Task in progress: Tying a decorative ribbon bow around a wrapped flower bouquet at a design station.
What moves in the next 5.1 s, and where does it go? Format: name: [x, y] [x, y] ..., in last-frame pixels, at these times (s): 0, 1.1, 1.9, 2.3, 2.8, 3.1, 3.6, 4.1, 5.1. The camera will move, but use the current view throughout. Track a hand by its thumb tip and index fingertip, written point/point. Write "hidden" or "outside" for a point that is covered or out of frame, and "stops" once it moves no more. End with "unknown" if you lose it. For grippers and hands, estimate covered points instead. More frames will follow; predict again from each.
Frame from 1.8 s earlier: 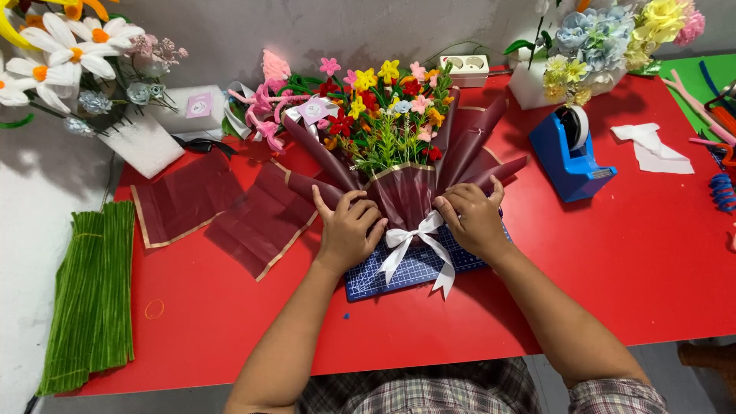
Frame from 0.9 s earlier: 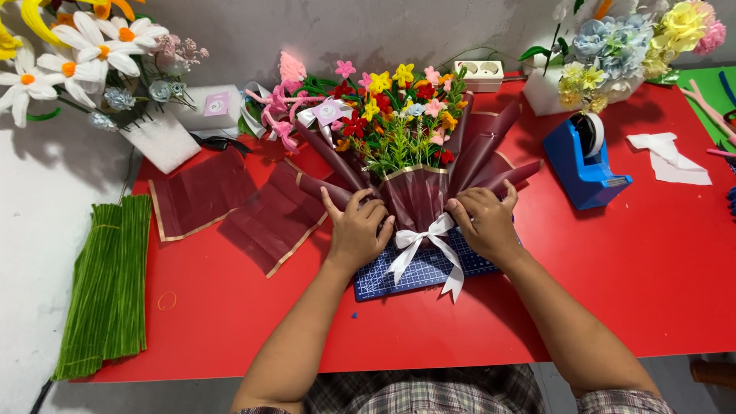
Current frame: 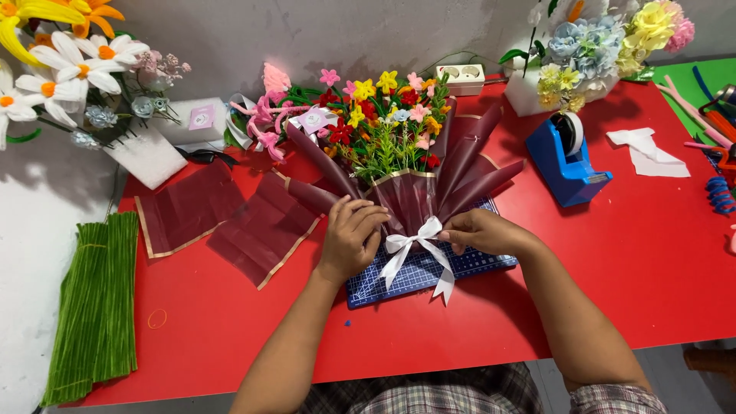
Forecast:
left hand: [377, 226]/[389, 218] [396, 236]/[392, 233] [391, 230]/[384, 237] [389, 235]/[383, 238] [392, 237]/[385, 235] [391, 235]/[384, 235] [393, 237]/[383, 234] [387, 235]/[382, 235] [385, 234]/[381, 236]
right hand: [444, 235]/[443, 245] [431, 237]/[433, 234] [432, 234]/[438, 237] [433, 234]/[439, 236] [435, 230]/[430, 224] [433, 231]/[427, 218] [435, 232]/[427, 222] [434, 230]/[431, 221] [441, 212]/[437, 211]

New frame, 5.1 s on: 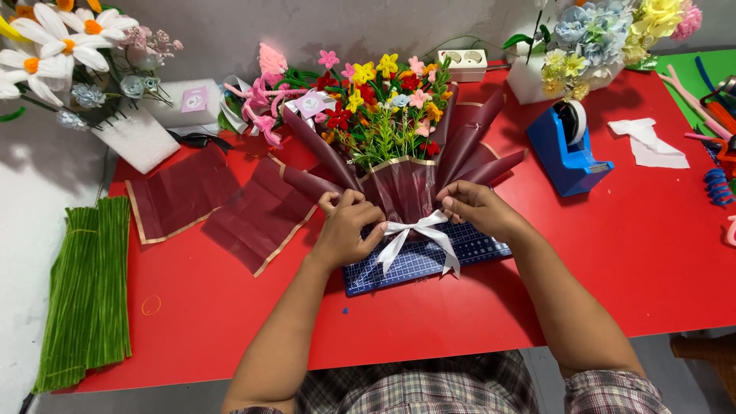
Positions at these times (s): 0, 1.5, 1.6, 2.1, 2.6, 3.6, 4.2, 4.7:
left hand: [385, 223]/[380, 225] [413, 232]/[411, 231] [413, 231]/[411, 229] [414, 228]/[412, 224] [410, 229]/[407, 228] [409, 229]/[403, 229] [388, 230]/[385, 225] [394, 230]/[380, 227]
right hand: [442, 201]/[437, 200] [435, 217]/[428, 202] [433, 227]/[425, 202] [437, 221]/[426, 198] [428, 220]/[423, 199] [440, 233]/[428, 212] [433, 218]/[432, 220] [428, 213]/[431, 219]

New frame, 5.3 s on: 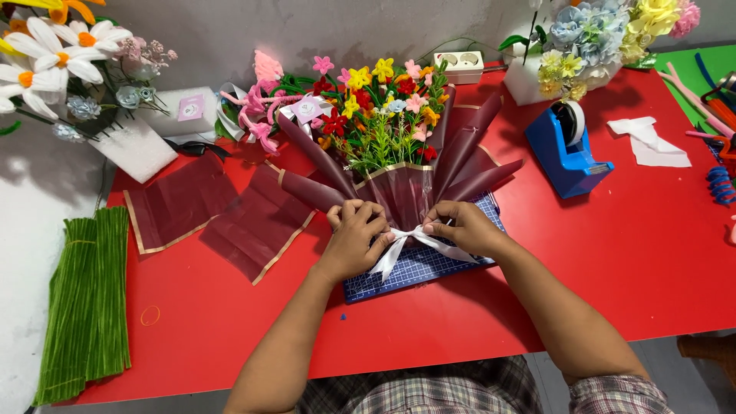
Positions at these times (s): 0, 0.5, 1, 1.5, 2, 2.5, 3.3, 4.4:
left hand: [394, 235]/[383, 235] [392, 236]/[381, 236] [409, 236]/[406, 234] [408, 236]/[404, 236] [407, 234]/[402, 235] [408, 235]/[401, 236] [406, 239]/[399, 235] [384, 238]/[371, 241]
right hand: [424, 227]/[426, 230] [425, 226]/[427, 229] [422, 226]/[423, 227] [425, 223]/[430, 229] [427, 211]/[431, 227] [423, 216]/[428, 236] stops

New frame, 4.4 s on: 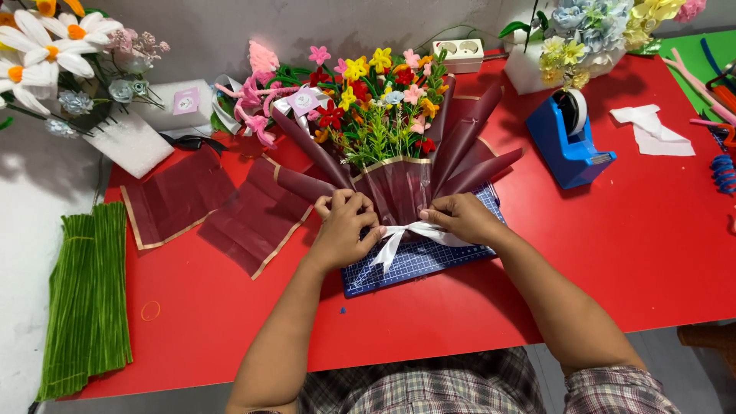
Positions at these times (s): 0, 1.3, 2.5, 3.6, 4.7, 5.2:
left hand: [383, 230]/[370, 233] [385, 229]/[374, 230] [383, 231]/[370, 227] [381, 240]/[380, 215] [376, 237]/[378, 232] [375, 239]/[375, 233]
right hand: [424, 212]/[434, 227] [445, 243]/[424, 199] [432, 216]/[422, 205] [435, 226]/[428, 204] [436, 219]/[434, 206] [433, 215]/[429, 194]

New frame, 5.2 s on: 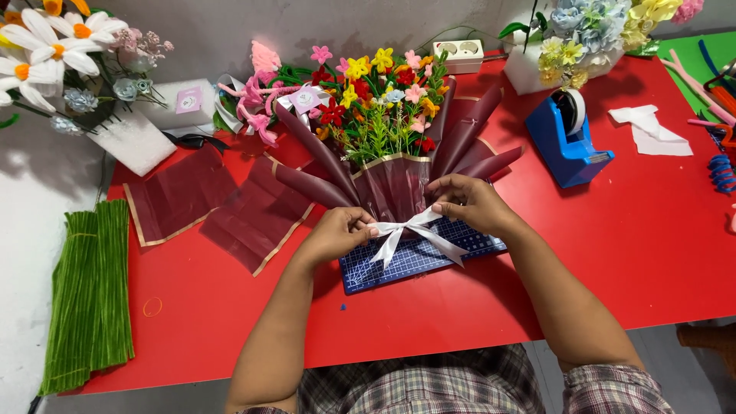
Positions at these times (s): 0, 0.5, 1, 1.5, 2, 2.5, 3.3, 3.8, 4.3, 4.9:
maroon gold-edged wrapping sheet: [259, 214] [259, 214] [259, 214] [259, 214] [259, 214] [259, 214] [259, 214] [263, 221] [270, 229] [207, 219]
left hand: [375, 234]/[375, 229] [376, 234]/[376, 234] [357, 205]/[357, 204] [338, 186]/[344, 172] [352, 200]/[346, 192] [344, 193]/[338, 190] [268, 170]/[263, 152] [283, 216]/[268, 184] [285, 229]/[264, 180] [174, 186]/[149, 171]
right hand: [432, 212]/[428, 190] [435, 215]/[429, 198] [440, 208]/[436, 202] [441, 214]/[436, 214] [435, 225]/[425, 212] [439, 223]/[432, 213] stops

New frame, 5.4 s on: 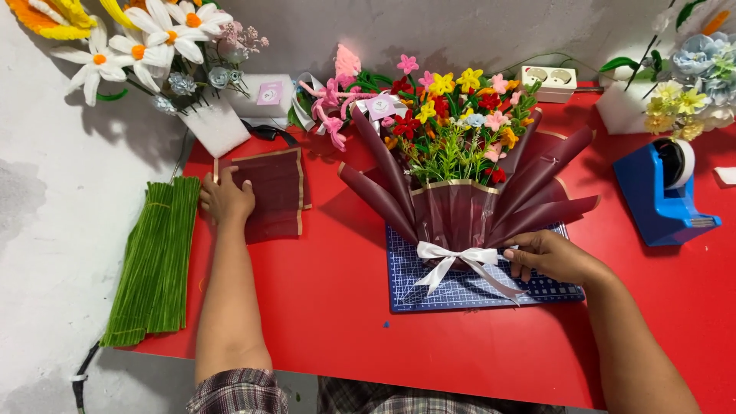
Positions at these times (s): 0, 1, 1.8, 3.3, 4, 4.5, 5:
maroon gold-edged wrapping sheet: [260, 195] [296, 209] [276, 204] [261, 163] [293, 188] [288, 205] [268, 208]
maroon gold-edged wrapping sheet: [267, 182] [300, 199] [298, 195] [287, 196] [287, 196] [279, 199] [264, 205]
left hand: [247, 183]/[235, 172] [286, 194]/[238, 171] [258, 195]/[242, 184] [223, 178]/[201, 175] [291, 158]/[308, 151] [293, 177]/[289, 171] [283, 210]/[272, 188]

